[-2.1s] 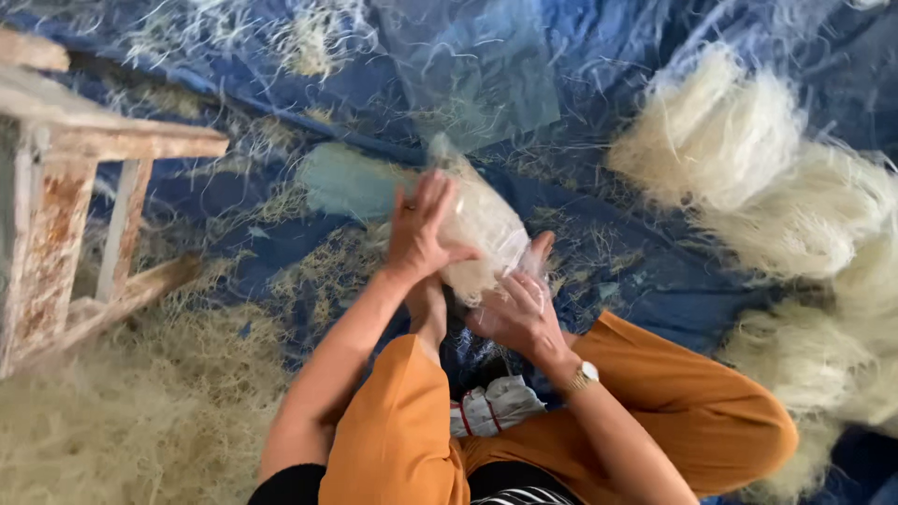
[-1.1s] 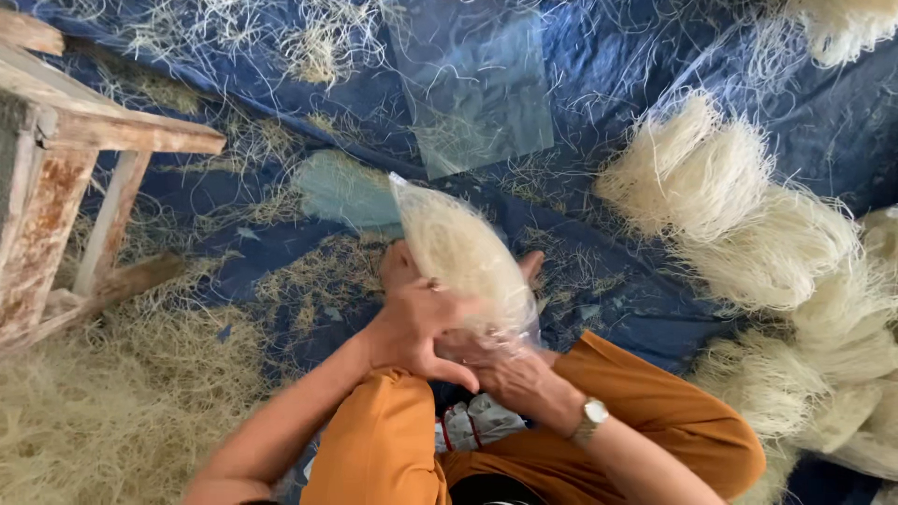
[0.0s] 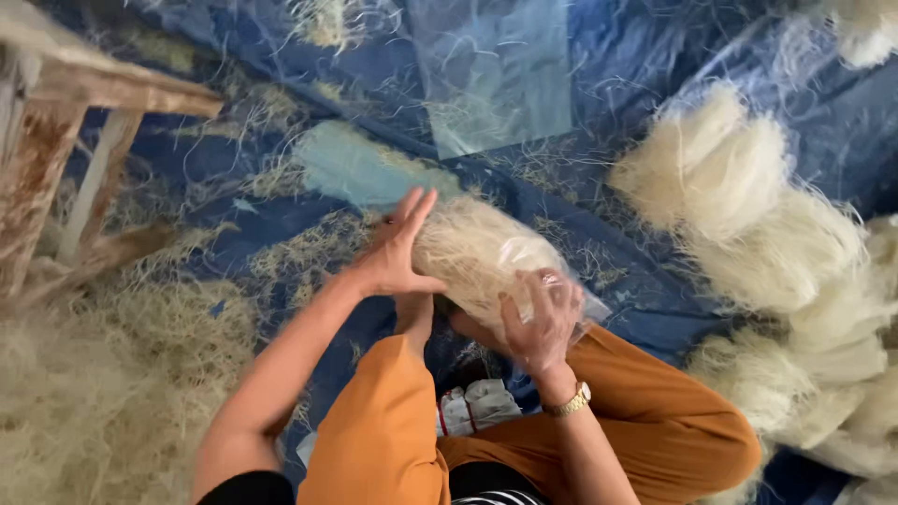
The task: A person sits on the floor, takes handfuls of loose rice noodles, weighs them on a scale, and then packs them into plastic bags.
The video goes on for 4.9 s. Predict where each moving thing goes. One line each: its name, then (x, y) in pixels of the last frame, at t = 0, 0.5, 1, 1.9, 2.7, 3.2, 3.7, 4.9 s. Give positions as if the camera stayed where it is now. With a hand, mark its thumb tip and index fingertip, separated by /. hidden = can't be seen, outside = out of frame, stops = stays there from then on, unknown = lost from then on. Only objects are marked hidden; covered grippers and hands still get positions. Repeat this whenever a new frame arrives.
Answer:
clear plastic bag of rice noodles: (491, 262) (496, 260) (495, 266) (491, 281) (504, 301) (494, 354) (491, 377) (472, 321)
left hand: (451, 285)/(440, 185) (457, 298)/(465, 213) (466, 299)/(459, 211) (475, 314)/(503, 295) (419, 281)/(430, 275) (436, 346)/(463, 301) (430, 377)/(434, 346) (452, 377)/(421, 325)
right hand: (500, 293)/(517, 270) (477, 296)/(462, 287) (486, 323)/(484, 303) (550, 302)/(555, 297) (591, 306)/(575, 296) (578, 350)/(571, 318) (577, 340)/(568, 314) (471, 346)/(457, 338)

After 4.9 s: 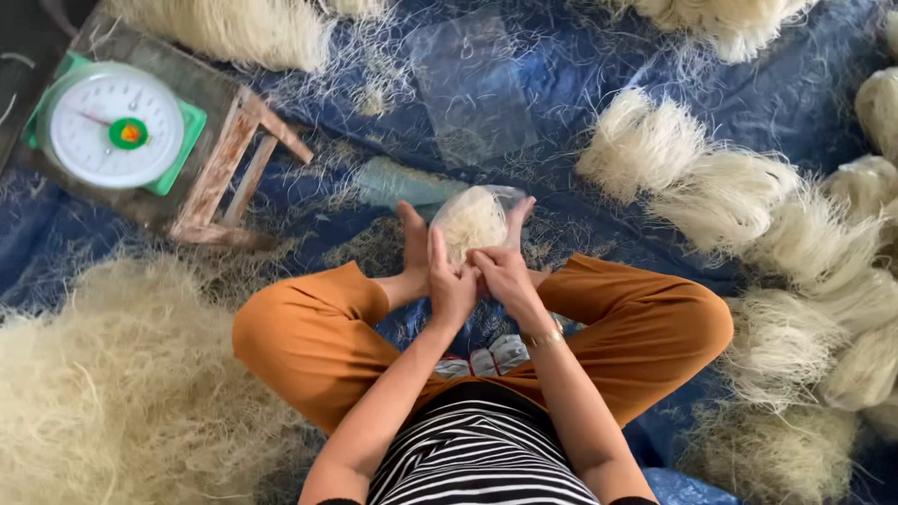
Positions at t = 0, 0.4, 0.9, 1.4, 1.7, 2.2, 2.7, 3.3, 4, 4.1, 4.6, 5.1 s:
clear plastic bag of rice noodles: (471, 227) (476, 225) (475, 204) (473, 214) (480, 214) (480, 217) (483, 215) (477, 210) (488, 208) (483, 211) (478, 209) (492, 211)
left hand: (463, 271)/(436, 226) (479, 281)/(450, 241) (446, 212)/(453, 194) (437, 235)/(453, 192) (446, 234)/(463, 193) (459, 200)/(450, 182) (458, 201)/(465, 181) (499, 204)/(495, 222) (467, 184)/(465, 193) (441, 207)/(446, 214) (460, 223)/(449, 181) (463, 186)/(472, 190)
right hand: (475, 251)/(465, 250) (468, 231)/(498, 210) (470, 203)/(470, 177) (460, 225)/(441, 193) (501, 179)/(462, 180) (472, 203)/(446, 206) (497, 218)/(481, 210) (517, 232)/(517, 217) (504, 222)/(525, 199) (526, 204)/(529, 209) (499, 231)/(505, 187) (547, 190)/(538, 194)

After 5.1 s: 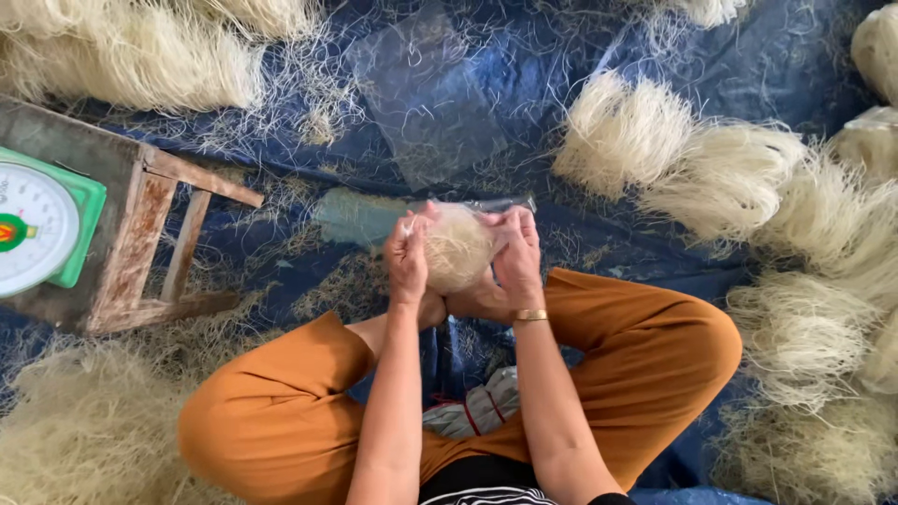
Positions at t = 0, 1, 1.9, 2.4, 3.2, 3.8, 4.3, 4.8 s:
clear plastic bag of rice noodles: (457, 245) (448, 226) (448, 228) (444, 228) (443, 231) (427, 224) (440, 243) (460, 224)
left hand: (419, 223)/(431, 225) (425, 189)/(450, 189) (395, 194)/(417, 210) (433, 199)/(436, 182) (429, 198)/(433, 206) (411, 208)/(427, 202) (432, 200)/(436, 180) (452, 199)/(457, 221)
right hand: (515, 212)/(506, 217) (462, 194)/(448, 205) (486, 190)/(480, 195) (475, 191)/(464, 209) (449, 196)/(445, 212) (418, 224)/(404, 214) (435, 207)/(423, 203) (489, 189)/(493, 192)

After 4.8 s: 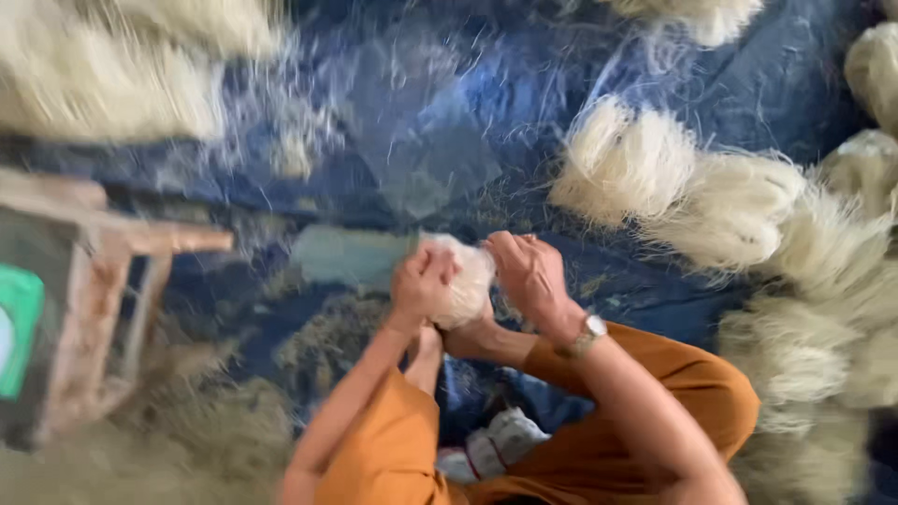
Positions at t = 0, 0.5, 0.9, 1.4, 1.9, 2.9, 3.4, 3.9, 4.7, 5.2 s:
clear plastic bag of rice noodles: (456, 281) (444, 283) (441, 284) (439, 279) (437, 281) (433, 280) (441, 278) (440, 275) (442, 273) (434, 272)
left hand: (445, 249)/(451, 272) (458, 264)/(436, 249) (473, 267)/(468, 269) (463, 262)/(456, 287) (445, 238)/(457, 240) (439, 288)/(437, 279) (442, 259)/(446, 256) (440, 261)/(442, 257) (445, 263)/(448, 257) (441, 272)/(445, 264)
right hand: (488, 248)/(492, 249) (449, 261)/(449, 258) (448, 245)/(444, 224) (455, 252)/(452, 259) (465, 250)/(471, 262) (435, 269)/(436, 270) (454, 251)/(436, 249) (447, 270)/(443, 261) (454, 262)/(444, 266) (449, 267)/(446, 272)

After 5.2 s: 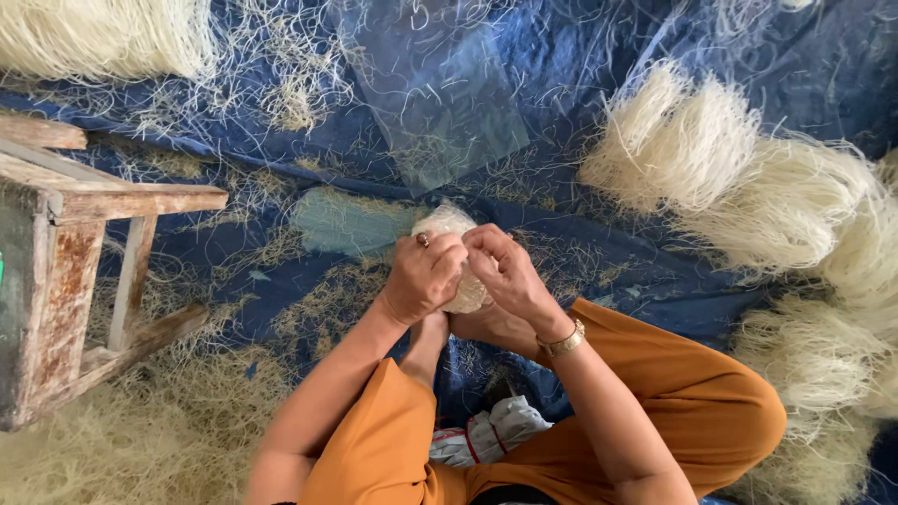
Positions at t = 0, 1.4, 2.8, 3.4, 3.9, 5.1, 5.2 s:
clear plastic bag of rice noodles: (452, 258) (447, 260) (470, 248) (426, 243) (425, 241) (417, 245) (417, 262)
left hand: (460, 258)/(464, 249) (441, 276)/(451, 271) (448, 257)/(446, 274) (391, 203)/(400, 181) (393, 211)/(403, 185) (414, 253)/(391, 280) (414, 278)/(381, 308)
right hand: (469, 254)/(465, 258) (465, 249)/(456, 246) (467, 234)/(465, 248) (447, 217)/(447, 189) (444, 215)/(447, 191) (414, 230)/(406, 234) (436, 258)/(421, 273)

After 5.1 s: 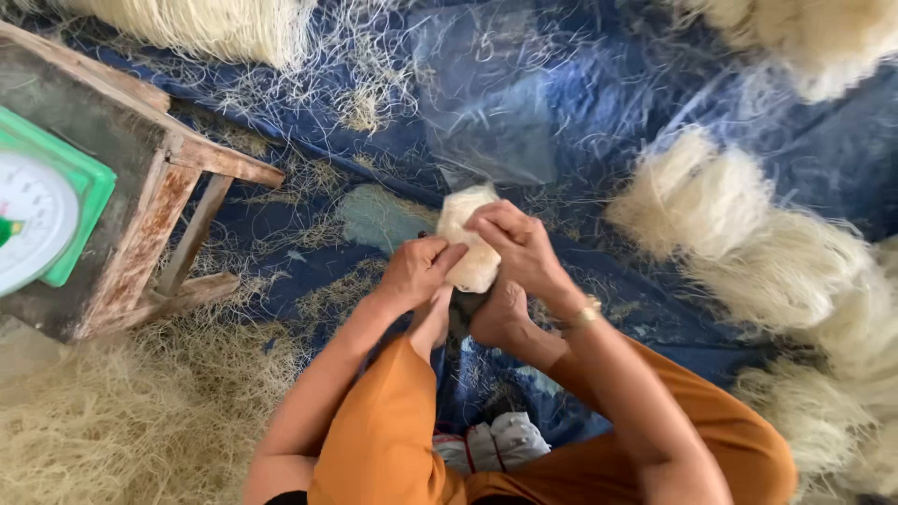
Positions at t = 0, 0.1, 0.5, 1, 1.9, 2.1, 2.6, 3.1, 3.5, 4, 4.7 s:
clear plastic bag of rice noodles: (470, 240) (477, 248) (472, 386) (470, 278) (459, 261) (460, 261) (461, 274) (459, 285) (474, 270) (467, 271) (492, 261)
left hand: (464, 248)/(436, 270) (468, 264)/(432, 287) (455, 398)/(398, 406) (450, 279)/(455, 294) (452, 251)/(441, 226) (450, 250)/(455, 237) (471, 268)/(466, 274) (475, 274)/(470, 268) (487, 259)/(491, 261) (474, 266)/(468, 266) (486, 265)/(472, 269)
right hand: (474, 224)/(465, 227) (498, 244)/(482, 256) (485, 353)/(494, 390) (484, 261)/(483, 285) (489, 263)/(486, 250) (477, 251)/(476, 244) (470, 268)/(459, 271) (479, 273)/(465, 273) (488, 246)/(484, 251) (472, 267)/(469, 264) (504, 275)/(496, 286)

